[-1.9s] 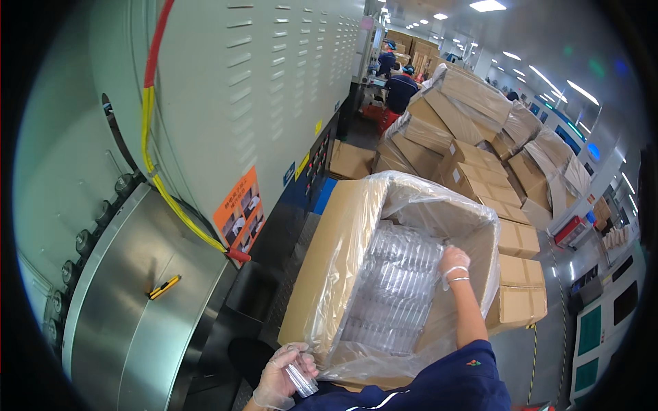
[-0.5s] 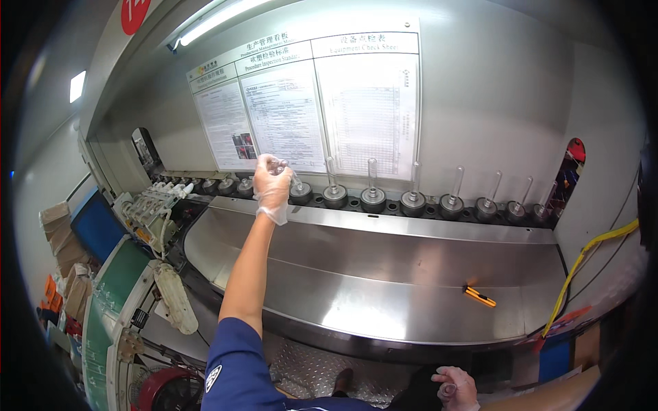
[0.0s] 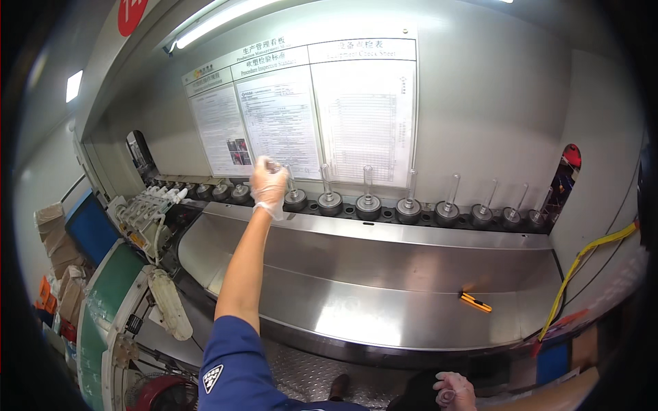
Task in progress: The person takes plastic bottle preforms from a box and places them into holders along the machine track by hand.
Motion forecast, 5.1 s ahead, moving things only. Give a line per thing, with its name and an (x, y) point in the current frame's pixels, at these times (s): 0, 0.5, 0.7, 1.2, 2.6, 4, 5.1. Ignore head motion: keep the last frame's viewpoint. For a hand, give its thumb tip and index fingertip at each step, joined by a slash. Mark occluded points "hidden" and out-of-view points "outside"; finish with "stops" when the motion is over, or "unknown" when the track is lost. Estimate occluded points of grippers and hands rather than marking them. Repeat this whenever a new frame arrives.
bunch of clear plastic preforms: (445, 397) (403, 378) (403, 390) (428, 199) (370, 173) hidden hidden
clear plastic preform: hidden hidden hidden (374, 367) (333, 180) hidden hidden
left hand: (286, 168)/(277, 164) (419, 340)/(418, 351) (411, 353)/(423, 365) (371, 345)/(381, 346) (334, 167)/(323, 157) (324, 290)/(316, 284) (305, 296)/(306, 303)
right hand: (452, 376)/(443, 376) (410, 366)/(420, 348) (403, 374)/(406, 360) (427, 192)/(434, 173) (369, 167)/(368, 163) (379, 186)/(379, 166) (498, 358)/(506, 351)

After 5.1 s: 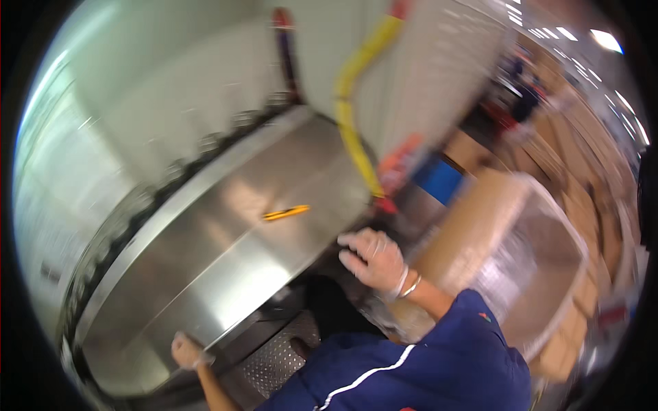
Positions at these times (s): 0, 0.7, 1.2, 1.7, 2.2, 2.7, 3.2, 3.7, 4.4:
bunch of clear plastic preforms: hidden hidden hidden (468, 289) (460, 298) (532, 252) (305, 289) (160, 166) (121, 180)
clear plastic preform: hidden hidden hidden hidden hidden hidden hidden (165, 292) (100, 220)
left hand: (183, 330)/(190, 333) (181, 327)/(180, 332) (177, 325)/(178, 332) (176, 327)/(180, 334) (184, 331)/(183, 334) (180, 326)/(190, 340) (290, 288)/(299, 277) (173, 292)/(165, 281) (104, 221)/(96, 216)
right hand: (355, 254)/(356, 242) (461, 310)/(456, 297) (457, 307)/(450, 300) (464, 299)/(465, 296) (461, 308)/(460, 306) (516, 260)/(523, 254) (297, 306)/(297, 289) (150, 183)/(154, 166) (110, 190)/(120, 182)

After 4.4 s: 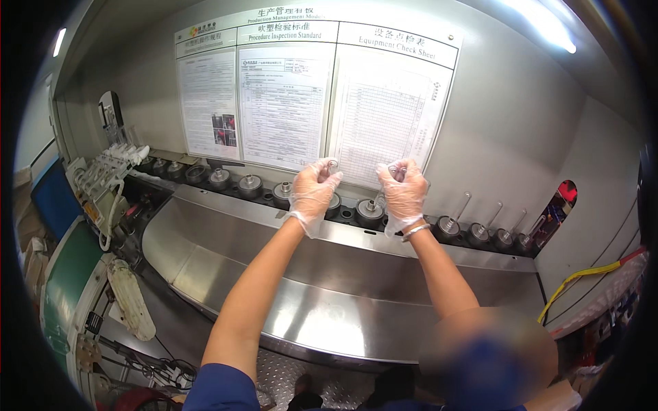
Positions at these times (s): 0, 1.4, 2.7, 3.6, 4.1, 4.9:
left hand: (337, 174)/(329, 161) (308, 304)/(305, 301) outside outside (245, 404)/(254, 409) outside
right hand: (379, 167)/(392, 172) (293, 154)/(307, 143) (362, 336)/(360, 332) (355, 352)/(352, 351) (379, 378)/(379, 376) (380, 401)/(379, 399)

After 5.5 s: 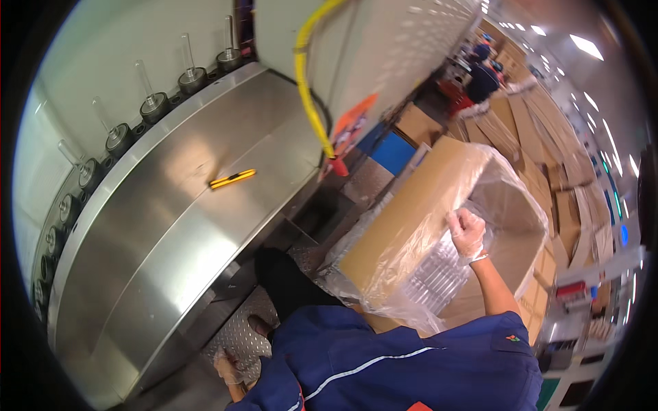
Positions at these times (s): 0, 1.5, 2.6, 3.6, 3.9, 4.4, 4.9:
bunch of clear plastic preforms: hidden (446, 270) (183, 292) hidden (33, 269) hidden hidden
clear plastic preform: hidden hidden (159, 233) (58, 174) (49, 189) (60, 187) (61, 181)
left hand: (217, 347)/(224, 351) (241, 321)/(240, 326) (184, 293)/(185, 276) unknown
right hand: (446, 219)/(451, 222) (439, 278)/(443, 266) (145, 241)/(149, 226) (49, 179)/(58, 173) (39, 208)/(53, 197) (53, 206)/(67, 197) (56, 200)/(69, 192)

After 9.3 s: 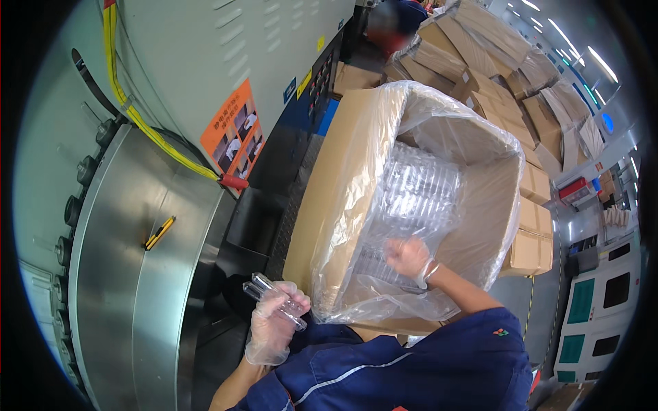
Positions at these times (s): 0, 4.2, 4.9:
right hand: (388, 261)/(385, 252) (297, 171)/(272, 157) (198, 356)/(183, 348)

